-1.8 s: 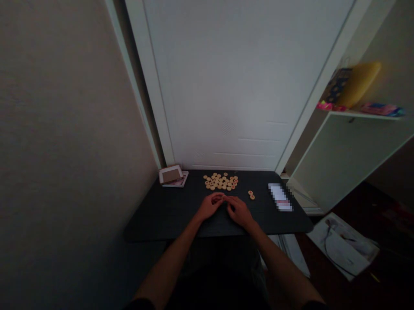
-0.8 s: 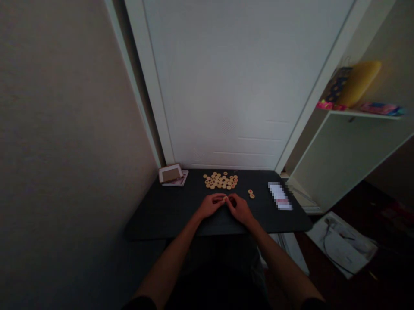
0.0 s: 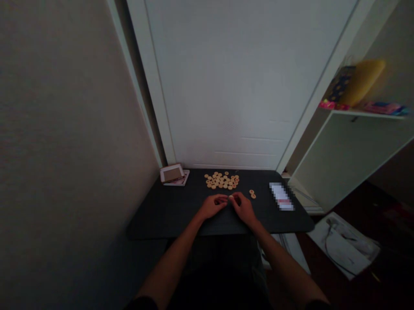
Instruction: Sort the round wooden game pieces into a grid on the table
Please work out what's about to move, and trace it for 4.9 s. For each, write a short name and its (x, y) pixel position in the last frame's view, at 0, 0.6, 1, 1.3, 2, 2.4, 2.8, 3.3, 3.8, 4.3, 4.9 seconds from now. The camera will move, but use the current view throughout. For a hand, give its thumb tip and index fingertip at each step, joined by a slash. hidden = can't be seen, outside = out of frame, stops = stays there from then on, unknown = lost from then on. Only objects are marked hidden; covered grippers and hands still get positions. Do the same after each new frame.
round wooden game piece: (231, 197) (253, 199) (254, 201) stops
left hand: (227, 204)/(228, 197) (227, 202)/(228, 199) (227, 202)/(228, 199) (227, 202)/(228, 200) (227, 201)/(228, 200) (223, 198)/(225, 198) (221, 195)/(222, 188) (215, 194)/(215, 187) (212, 192)/(213, 189) (205, 194)/(206, 186) (208, 195)/(209, 185)
right hand: (232, 199)/(232, 197) (255, 198)/(254, 196) (254, 200)/(256, 198) (258, 199)/(255, 195) (258, 201)/(254, 196) (260, 201)/(255, 196) (259, 200)/(255, 196) (252, 206)/(251, 199) (225, 205)/(222, 195) (211, 193)/(209, 183) (216, 207)/(213, 195)

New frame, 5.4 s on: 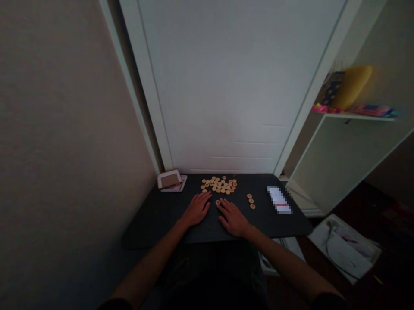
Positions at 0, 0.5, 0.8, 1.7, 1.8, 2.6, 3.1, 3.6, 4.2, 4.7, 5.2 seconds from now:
left hand: (209, 205)/(214, 197) (219, 208)/(223, 201) (222, 207)/(223, 199) (221, 203)/(221, 202) (221, 204)/(222, 202) (221, 205)/(222, 203) stops
right hand: (221, 220)/(217, 206) (225, 213)/(223, 204) (225, 207)/(221, 203) (221, 206)/(221, 201) (222, 207)/(221, 202) (222, 205)/(222, 201) stops

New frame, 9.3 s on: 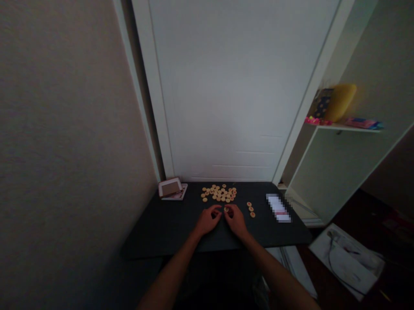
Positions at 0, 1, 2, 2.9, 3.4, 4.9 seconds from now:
round wooden game piece: (226, 209) (243, 204) stops
round wooden game piece: (232, 199) (232, 199) (232, 199) (229, 206) (224, 215) (222, 209)
right hand: (226, 212)/(225, 207) (244, 206)/(243, 204) (243, 207)/(242, 203) (234, 215)/(229, 209) (230, 221)/(223, 219) (222, 211)/(222, 210)

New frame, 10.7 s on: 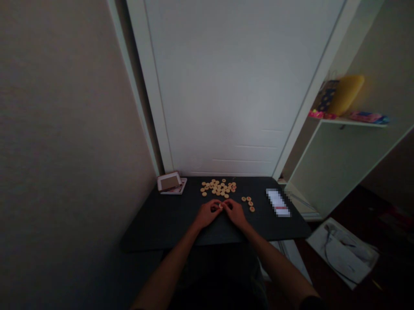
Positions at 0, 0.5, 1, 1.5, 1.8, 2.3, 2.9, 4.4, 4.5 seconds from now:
round wooden game piece: (221, 205) (221, 206) (222, 205) (246, 190) (251, 191) (242, 201) (242, 205) stops
right hand: (223, 204)/(222, 205) (224, 204)/(222, 205) (225, 203)/(223, 203) (249, 191)/(247, 188) (250, 192)/(251, 188) (242, 202)/(243, 201) (244, 210)/(242, 207) (245, 211)/(245, 204) (244, 210)/(245, 201)

